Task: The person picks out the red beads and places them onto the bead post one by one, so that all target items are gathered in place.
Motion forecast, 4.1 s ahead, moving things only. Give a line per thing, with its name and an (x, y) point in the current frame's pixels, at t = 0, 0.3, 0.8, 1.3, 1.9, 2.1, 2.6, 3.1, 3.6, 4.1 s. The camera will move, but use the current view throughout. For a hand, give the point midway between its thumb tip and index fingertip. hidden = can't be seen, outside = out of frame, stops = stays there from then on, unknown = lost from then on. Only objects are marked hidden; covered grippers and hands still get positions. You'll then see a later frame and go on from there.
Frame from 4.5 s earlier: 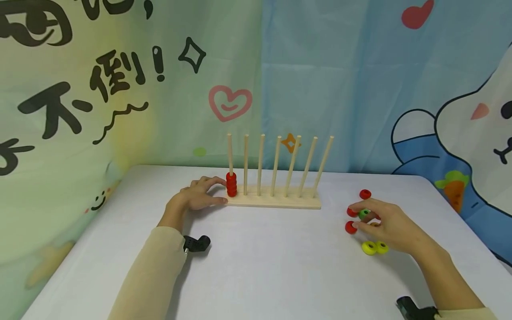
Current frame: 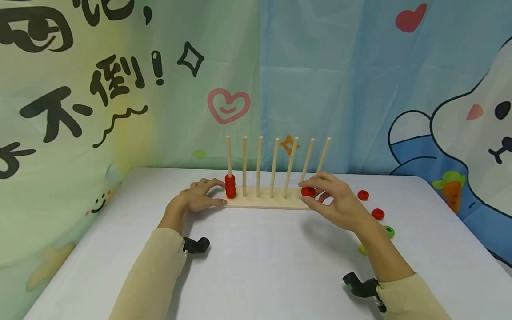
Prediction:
red wooden bead: (308, 191) (303, 190) (295, 185) (276, 178) (257, 172) (249, 169) (244, 158) (242, 150) (234, 143) (231, 139)
right hand: (306, 194) (300, 193) (292, 187) (273, 179) (257, 173) (252, 171) (248, 161) (245, 153) (236, 145) (234, 142)

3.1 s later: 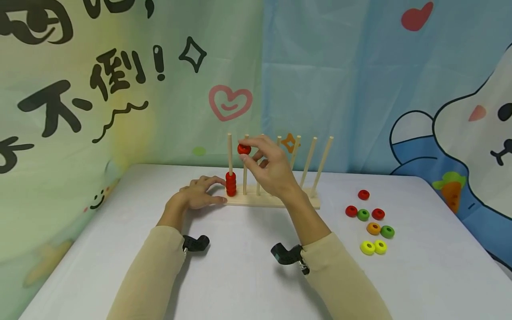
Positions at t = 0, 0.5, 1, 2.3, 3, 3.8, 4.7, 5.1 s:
red wooden bead: (244, 148) (236, 141) (233, 137) (230, 170) stops
right hand: (247, 151) (238, 143) (236, 140) (233, 138) (245, 158) (271, 180) (305, 185) (315, 185)

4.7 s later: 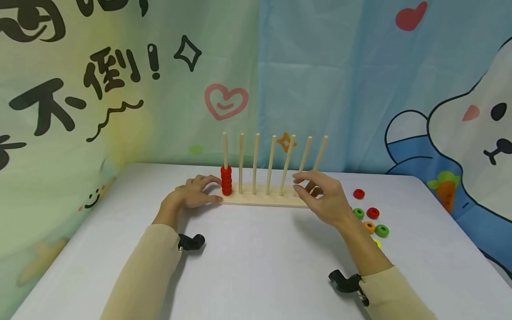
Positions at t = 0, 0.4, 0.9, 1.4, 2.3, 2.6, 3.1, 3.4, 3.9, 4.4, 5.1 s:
right hand: (300, 184) (310, 185) (325, 185) (340, 184) (364, 187) (366, 191) (377, 192) (381, 196) (379, 200) (376, 202) (371, 208)

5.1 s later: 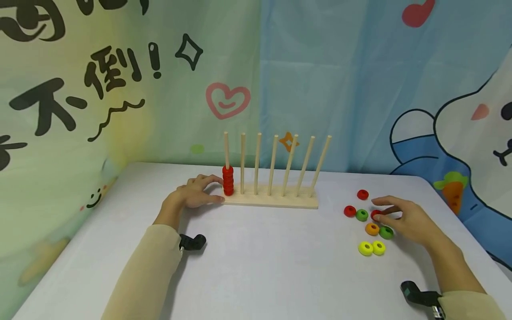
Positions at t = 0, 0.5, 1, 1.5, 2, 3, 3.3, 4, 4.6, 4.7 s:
red wooden bead: (376, 215) (377, 214) (395, 208) (394, 204) (387, 202) (362, 194) (358, 191) (343, 183) (324, 180) (319, 177)
right hand: (375, 209) (375, 212) (386, 204) (387, 204) (382, 202) (358, 196) (354, 194) (341, 185) (323, 182) (319, 180)

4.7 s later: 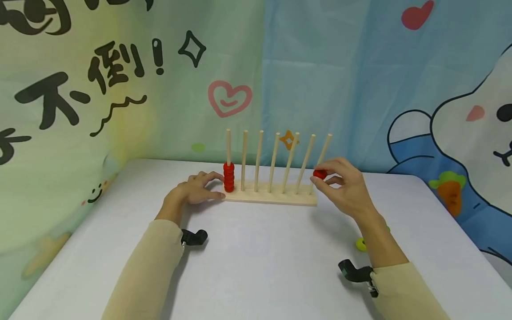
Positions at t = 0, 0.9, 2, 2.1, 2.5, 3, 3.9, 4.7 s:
red wooden bead: (320, 174) (300, 170) (274, 164) (271, 163) (262, 155) (250, 149) (236, 137) (229, 131)
right hand: (319, 177) (300, 172) (273, 167) (271, 167) (264, 158) (252, 153) (237, 140) (233, 133)

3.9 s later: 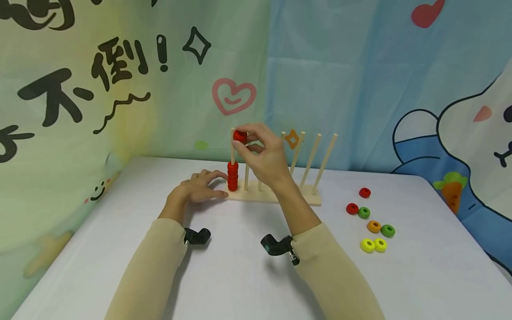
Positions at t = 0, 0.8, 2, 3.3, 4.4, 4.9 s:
red wooden bead: (240, 136) (233, 130) (232, 159) stops
right hand: (243, 139) (238, 132) (239, 132) (277, 167) (329, 189) (346, 191)

